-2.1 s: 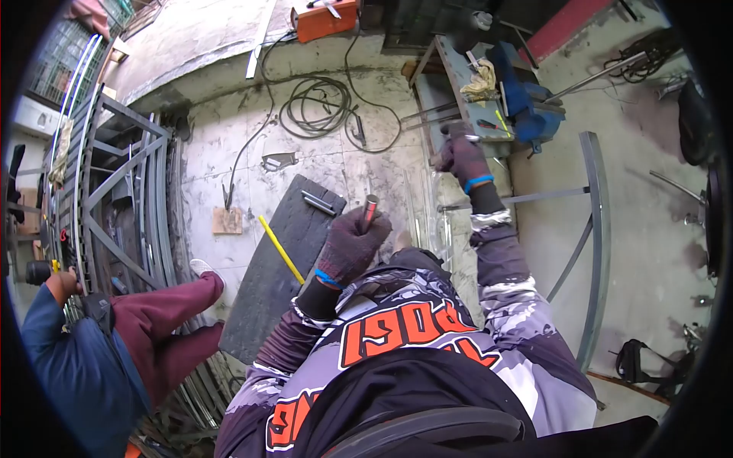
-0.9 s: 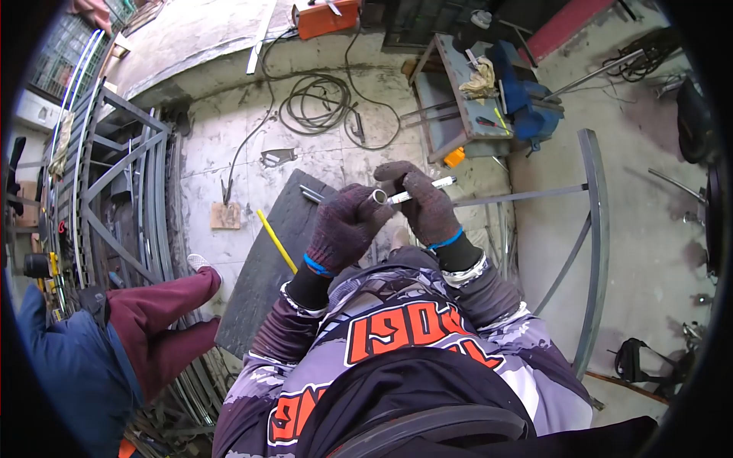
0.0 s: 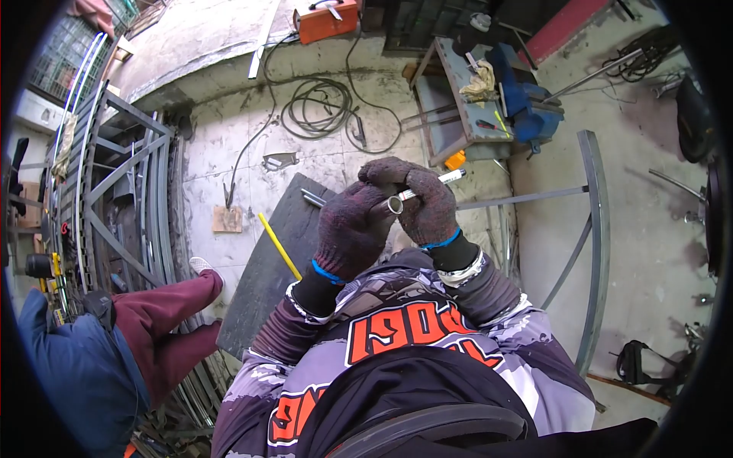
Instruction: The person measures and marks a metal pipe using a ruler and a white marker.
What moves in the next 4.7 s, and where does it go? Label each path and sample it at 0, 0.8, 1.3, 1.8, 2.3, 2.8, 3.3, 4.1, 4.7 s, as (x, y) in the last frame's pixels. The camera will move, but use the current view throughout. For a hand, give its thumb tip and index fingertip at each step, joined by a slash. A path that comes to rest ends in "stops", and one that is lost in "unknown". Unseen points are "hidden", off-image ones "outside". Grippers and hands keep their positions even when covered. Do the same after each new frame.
short shiny metal pipe: (391, 207) (346, 198) (352, 165) (402, 171) (391, 168) (409, 162) (399, 166) (386, 183) (389, 181)
white long-nib marker: (431, 185) (492, 141) (450, 180) (450, 178) (450, 174) (451, 143) (447, 147) (509, 188) (492, 199)
left hand: (393, 212)/(390, 202) (356, 194)/(349, 183) (376, 162)/(365, 150) (417, 167)/(406, 151) (434, 182)/(427, 164) (436, 188)/(426, 181) (410, 197)/(404, 178) (412, 209)/(398, 187) (410, 206)/(400, 183)
right hand: (407, 182)/(376, 177) (502, 131)/(455, 119) (413, 180)/(416, 147) (414, 187)/(421, 148) (415, 187)/(417, 142) (421, 163)/(409, 121) (416, 171)/(401, 124) (476, 189)/(463, 187) (426, 208)/(431, 187)

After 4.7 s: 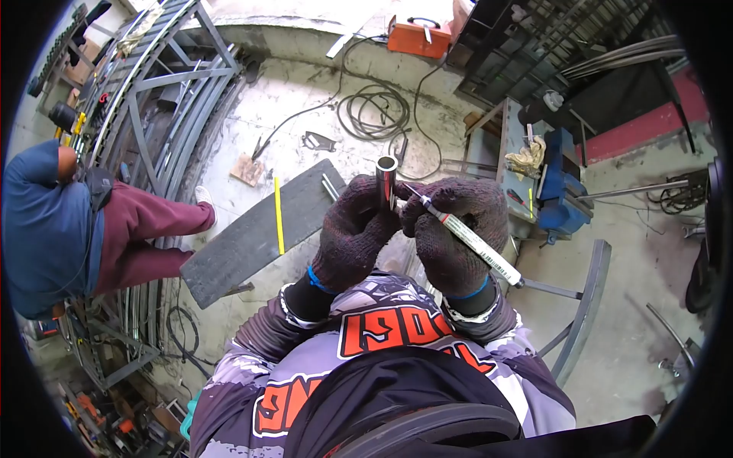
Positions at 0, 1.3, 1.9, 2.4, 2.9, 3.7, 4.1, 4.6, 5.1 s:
white long-nib marker: (472, 240) (474, 246) (471, 255) (466, 261) (466, 266) (465, 267) (465, 265) (474, 265) (509, 207)
right hand: (409, 221)/(420, 203) (420, 206)/(432, 191) (412, 216)/(429, 197) (407, 222)/(427, 200) (407, 232)/(422, 208) (408, 229)/(424, 209) (407, 229)/(425, 203) (423, 225)/(436, 216) (441, 187)/(451, 175)

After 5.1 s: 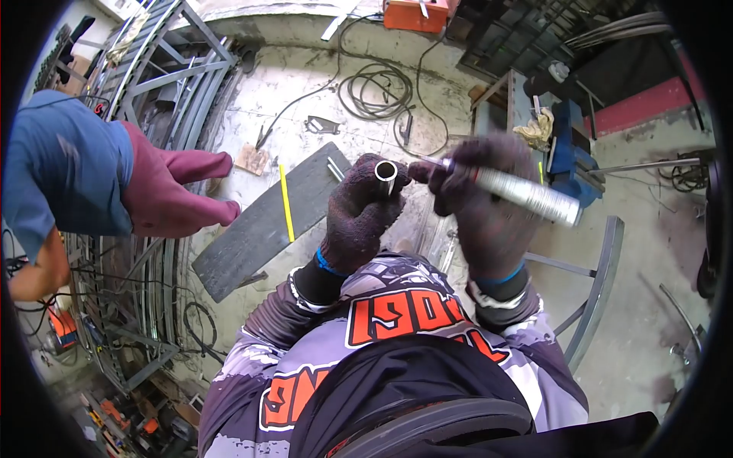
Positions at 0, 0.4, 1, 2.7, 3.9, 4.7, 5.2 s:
short shiny metal pipe: (386, 177) (392, 177) (360, 175) (365, 238) (401, 85) outside outside
white long-nib marker: (515, 190) (442, 69) (448, 100) (395, 258) (409, 114) outside outside
black extension cord with cream socket: hidden (42, 281) (42, 281) (42, 281) (298, 101) (341, 37) (356, 40)
left hand: (395, 204)/(400, 175) (403, 209)/(406, 172) (371, 204)/(362, 178) (187, 307)/(161, 304) (313, 79)/(312, 77) outside outside
right hand: (438, 170)/(450, 156) (422, 108)/(408, 100) (417, 135)/(408, 120) (362, 268)/(359, 250) (376, 103)/(383, 93) (382, 2)/outside outside

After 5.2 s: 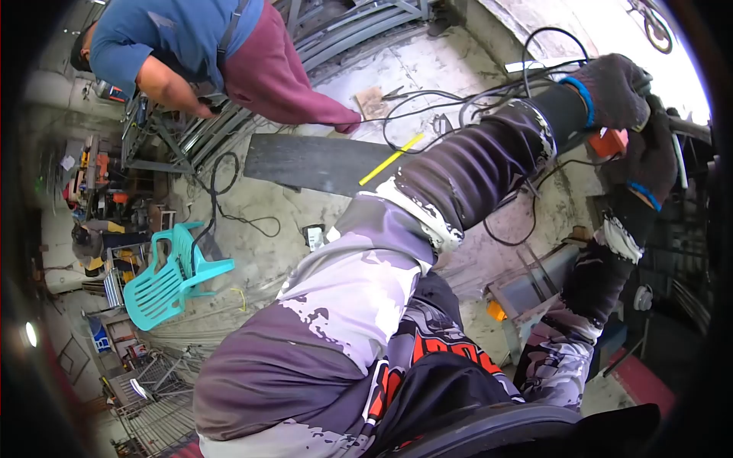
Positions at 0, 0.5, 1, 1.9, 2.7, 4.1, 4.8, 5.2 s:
short shiny metal pipe: (688, 128) (645, 160) (615, 174) (560, 171) (607, 214) (505, 159) (520, 172) (525, 176)
white long-nib marker: (680, 160) (640, 187) (611, 194) (558, 186) (603, 250) (573, 325) (662, 295) (669, 295)
black extension cord with cream socket: (533, 114) (534, 142) (563, 136) (541, 143) (525, 242) stops
left hand: (643, 112)/(636, 106) (603, 157)/(604, 151) (584, 177)/(582, 170) (538, 175)/(536, 173) (596, 208)/(599, 197) (488, 195)/(512, 148) (506, 210)/(523, 169) (509, 213)/(531, 171)
right hand: (643, 125)/(651, 100) (609, 162)/(617, 143) (596, 173)/(601, 170) (545, 171)/(550, 172) (593, 227)/(594, 223) (535, 241)/(574, 243) (572, 221)/(612, 192) (571, 220)/(611, 188)

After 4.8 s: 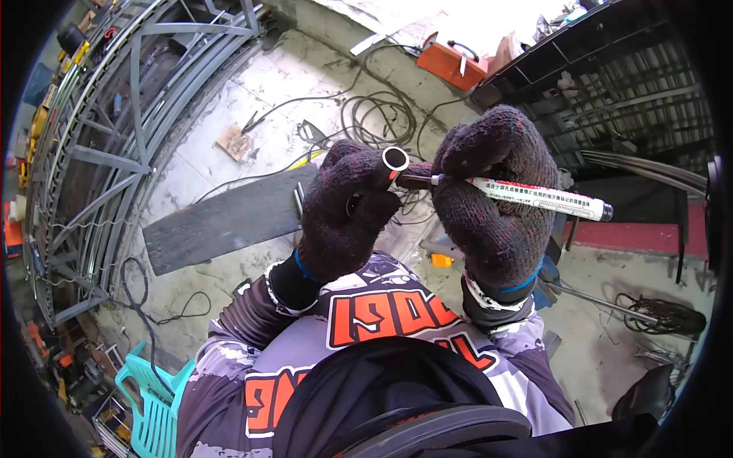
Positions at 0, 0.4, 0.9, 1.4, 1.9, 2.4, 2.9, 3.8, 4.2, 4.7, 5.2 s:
short shiny metal pipe: (392, 166) (396, 168) (401, 172) (402, 173) (393, 170) (380, 173) (389, 185) (388, 189) stops
white long-nib marker: (525, 195) (530, 191) (533, 198) (534, 200) (543, 203) (540, 208) (481, 72) (423, 74) stops
left hand: (394, 195)/(392, 163) (397, 196)/(399, 164) (401, 200)/(404, 167) (404, 200)/(406, 170) (397, 197)/(397, 173) (387, 198)/(389, 173) (395, 196)/(404, 166) (387, 202)/(396, 172) (387, 206)/(396, 177) (384, 210)/(393, 179) (386, 215)/(393, 173)
right hand: (439, 187)/(457, 158) (438, 186)/(455, 157) (440, 193)/(459, 165) (442, 198)/(461, 164) (460, 193)/(481, 174) (471, 181)/(486, 163) (438, 116)/(423, 111) (401, 126)/(383, 126) (398, 130)/(380, 125) (395, 138)/(379, 133) (393, 136)/(380, 131)

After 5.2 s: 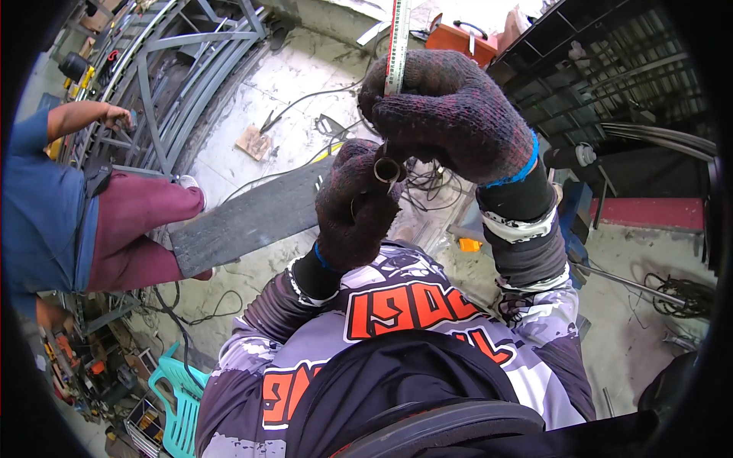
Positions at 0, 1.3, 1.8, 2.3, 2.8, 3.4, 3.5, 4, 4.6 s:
short shiny metal pipe: (386, 174) (384, 178) (376, 173) (381, 168) (388, 160) (394, 151) (392, 150) (412, 196) (409, 167)
white long-nib marker: (396, 50) (396, 55) (480, 41) (519, 108) (512, 116) (525, 126) (526, 132) (527, 142) (540, 198)
left hand: (387, 196)/(394, 153) (385, 194)/(393, 160) (386, 189)/(392, 164) (389, 194)/(389, 172) (396, 194)/(398, 158) (397, 176)/(411, 159) (393, 175)/(406, 156) (404, 226)/(420, 193) (416, 183)/(418, 167)
right hand: (375, 112)/(367, 110) (374, 120)/(366, 116) (421, 113)/(417, 86) (481, 139)/(466, 122) (473, 150)/(459, 130) (482, 146)/(473, 128) (476, 152)/(471, 128) (482, 161)/(474, 144) (478, 165)/(495, 160)

